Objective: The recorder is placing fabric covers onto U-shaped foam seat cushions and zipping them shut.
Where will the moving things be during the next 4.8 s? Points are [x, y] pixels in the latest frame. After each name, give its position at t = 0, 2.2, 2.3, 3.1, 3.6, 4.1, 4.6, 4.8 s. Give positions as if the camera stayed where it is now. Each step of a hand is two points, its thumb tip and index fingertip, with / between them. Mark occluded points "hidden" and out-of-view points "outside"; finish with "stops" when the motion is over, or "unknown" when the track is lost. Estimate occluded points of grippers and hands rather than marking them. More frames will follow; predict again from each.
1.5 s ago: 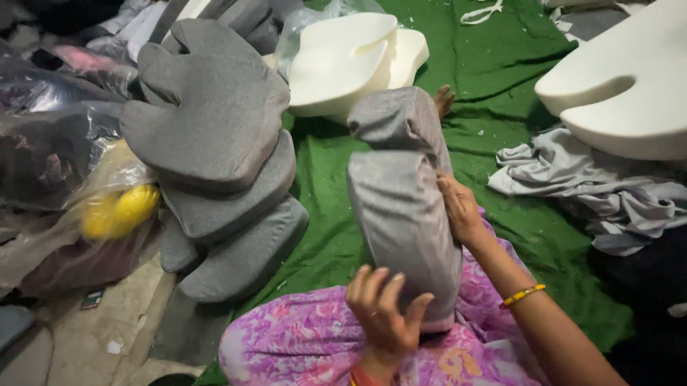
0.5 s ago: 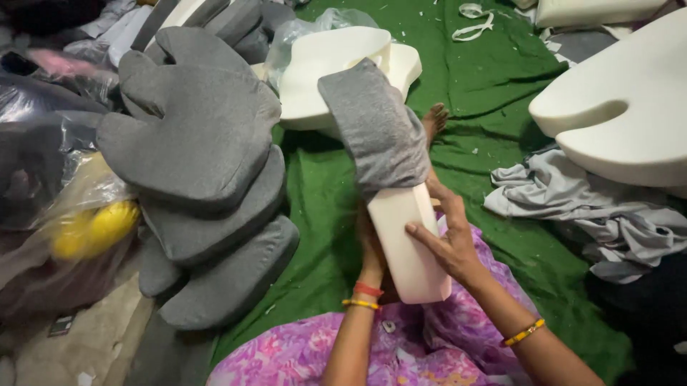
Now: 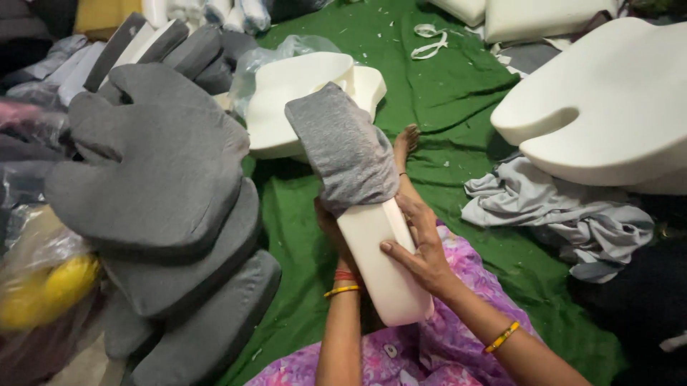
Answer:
grey fabric cushion cover: [343, 148] [341, 148] [334, 153] [348, 163] [354, 148] [353, 152] [353, 134] [350, 135]
white U-shaped foam cushion: [381, 244] [385, 247] [384, 255] [379, 265] [394, 251] [374, 251] [385, 219] [383, 212]
right hand: [384, 244]/[398, 201] [386, 188]/[383, 174] [384, 188]/[385, 175] [396, 226]/[399, 230] [394, 222]/[408, 191] [374, 268]/[393, 242] [391, 192]/[400, 172] [389, 173]/[397, 161]

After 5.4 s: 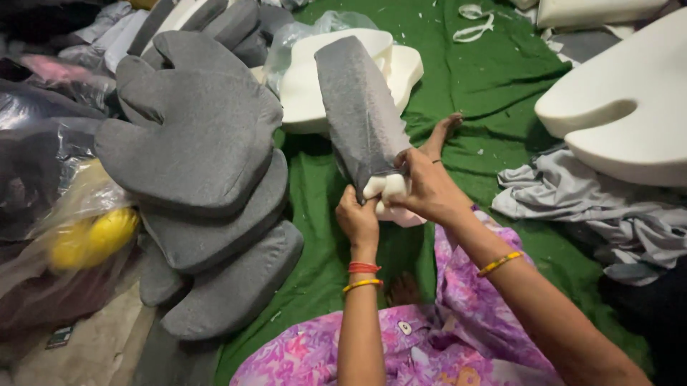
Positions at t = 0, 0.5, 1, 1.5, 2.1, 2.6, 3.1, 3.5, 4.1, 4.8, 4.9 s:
grey fabric cushion cover: [362, 116] [376, 101] [315, 199] [353, 189] [365, 221] [369, 223] [369, 234] [380, 238] [356, 289] [343, 270] [347, 265]
white U-shaped foam cushion: [389, 193] [391, 203] [393, 211] [413, 225] hidden hidden hidden hidden hidden hidden hidden
left hand: [376, 192]/[361, 195] [395, 201]/[388, 187] [256, 184]/[238, 199] [261, 195]/[268, 207] [257, 219]/[263, 223] [328, 240]/[314, 239] [311, 228]/[297, 230] [313, 224]/[303, 240] [285, 223]/[272, 236] [288, 227]/[299, 227] [295, 223]/[305, 225]
right hand: [386, 202]/[398, 165] [405, 161]/[406, 153] [350, 282]/[358, 272] [359, 305]/[363, 294] [335, 243]/[341, 175] [318, 285]/[323, 221] [341, 249]/[335, 245] [354, 259]/[353, 250] [390, 245]/[388, 225] [377, 243]/[385, 239] [396, 235]/[403, 235]

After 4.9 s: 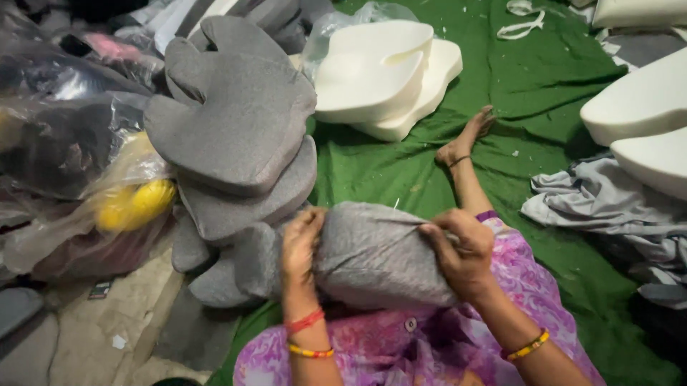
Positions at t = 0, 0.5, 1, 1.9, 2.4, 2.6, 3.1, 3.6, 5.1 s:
grey fabric cushion cover: [367, 257] [376, 212] [381, 205] [365, 204] [357, 142] [369, 128] [356, 143] [375, 132] [434, 146]
white U-shaped foam cushion: hidden [454, 280] [460, 271] [391, 270] [415, 230] [398, 223] [383, 231] [393, 222] [437, 243]
left hand: [319, 213]/[328, 215] [414, 241]/[388, 229] [437, 234]/[428, 236] [455, 272]/[447, 267] [365, 196]/[363, 200] [359, 197]/[343, 188] [339, 206]/[338, 205] [355, 198]/[353, 191] [427, 240]/[407, 217]
right hand: [418, 231]/[426, 231] [445, 166]/[450, 170] [455, 157]/[459, 165] [460, 183]/[455, 187] [426, 177]/[419, 166] [398, 198]/[398, 178] [399, 216]/[408, 199] [410, 214]/[412, 187] [452, 239]/[451, 211]

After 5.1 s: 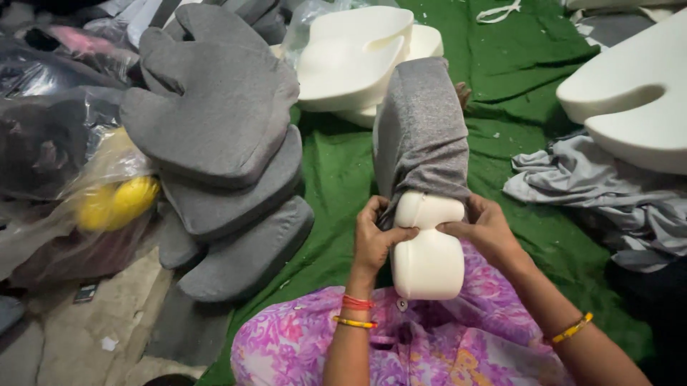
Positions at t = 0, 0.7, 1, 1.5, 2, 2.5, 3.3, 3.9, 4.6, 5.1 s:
grey fabric cushion cover: [423, 137] [410, 142] [393, 139] [344, 122] [348, 131] [348, 134] [384, 128] [432, 134] [411, 136] [420, 139]
white U-shaped foam cushion: [427, 234] [422, 234] [416, 230] [360, 196] [364, 210] [373, 212] [386, 166] [433, 207] hidden hidden
left hand: [418, 231]/[398, 209] [389, 199]/[376, 201] [378, 203]/[376, 199] [383, 213]/[376, 215] [369, 196]/[314, 155] [377, 200]/[321, 158] [380, 166]/[360, 146] [426, 210]/[421, 183] [423, 208]/[419, 207] [422, 211]/[412, 206]
right hand: [441, 229]/[440, 203] [422, 245]/[454, 215] [414, 237]/[445, 201] [354, 187]/[378, 158] [384, 218]/[395, 200] [397, 199]/[399, 190] [424, 226]/[418, 209] [452, 183]/[458, 147] [431, 184]/[453, 153] [432, 228]/[440, 229]

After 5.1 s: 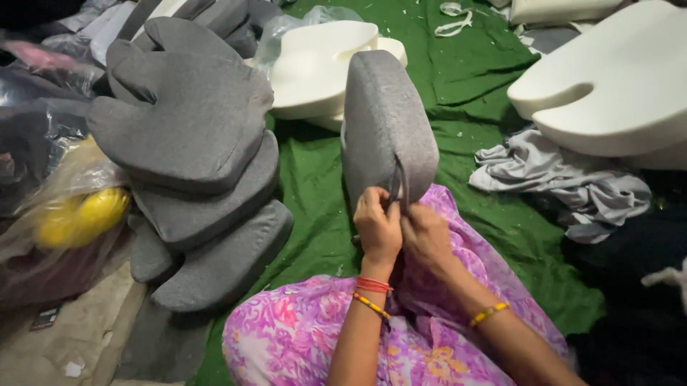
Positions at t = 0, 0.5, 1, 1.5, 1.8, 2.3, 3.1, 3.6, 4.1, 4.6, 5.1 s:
grey fabric cushion cover: [386, 134] [377, 142] [417, 139] [433, 142] [386, 139] [353, 162] [312, 164] [322, 156] [348, 152] [361, 156] [311, 193]
white U-shaped foam cushion: hidden hidden [428, 212] [423, 219] [421, 219] [381, 203] [325, 206] [360, 205] [369, 241] [380, 220] [300, 264]
left hand: [394, 200]/[383, 195] [371, 207]/[368, 208] [404, 226]/[397, 215] [372, 225]/[365, 219] [400, 195]/[396, 188] [432, 223]/[427, 216] [290, 186]/[265, 176] [340, 184]/[324, 185] [346, 195]/[332, 187] [342, 179]/[332, 186] [351, 232]/[343, 217]
right hand: [404, 217]/[412, 218] [389, 244]/[390, 232] [442, 209]/[469, 189] [445, 210]/[460, 212] [439, 217]/[414, 219] [428, 229]/[430, 225] [372, 224]/[373, 211] [366, 182]/[367, 182] [365, 223]/[368, 230] [364, 269]/[363, 261] [388, 267]/[388, 265]

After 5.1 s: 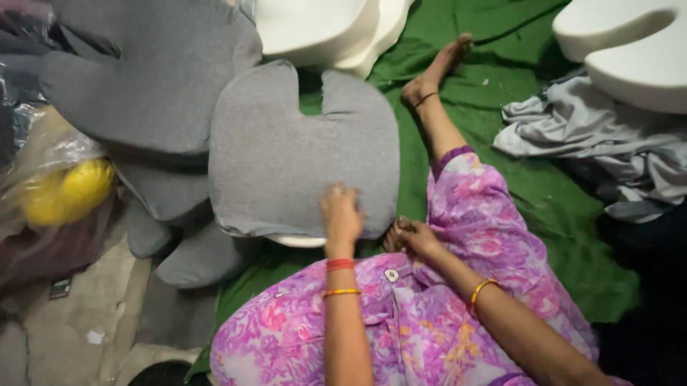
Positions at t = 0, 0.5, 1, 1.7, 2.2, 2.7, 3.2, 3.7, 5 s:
grey fabric cushion cover: [305, 161] [309, 156] [330, 163] [410, 159] [428, 176] [425, 171] [415, 172] [409, 165] [396, 166]
white U-shaped foam cushion: [295, 239] [297, 236] [308, 234] [399, 220] [474, 225] [485, 226] [477, 221] [469, 220] [445, 193]
left hand: [350, 205]/[342, 188] [359, 229]/[359, 216] [400, 202]/[393, 198] [374, 197]/[374, 190] [499, 211]/[465, 193] [505, 204]/[476, 197] [489, 202]/[460, 198] [477, 209]/[457, 201] [433, 223]/[432, 211]
right hand: [394, 235]/[395, 232] [393, 236]/[392, 238] [395, 242]/[427, 206] [410, 238]/[462, 174] [510, 225]/[531, 177] [537, 167]/[548, 143] [513, 175]/[516, 160] [494, 162]/[505, 145] [444, 218]/[465, 222]

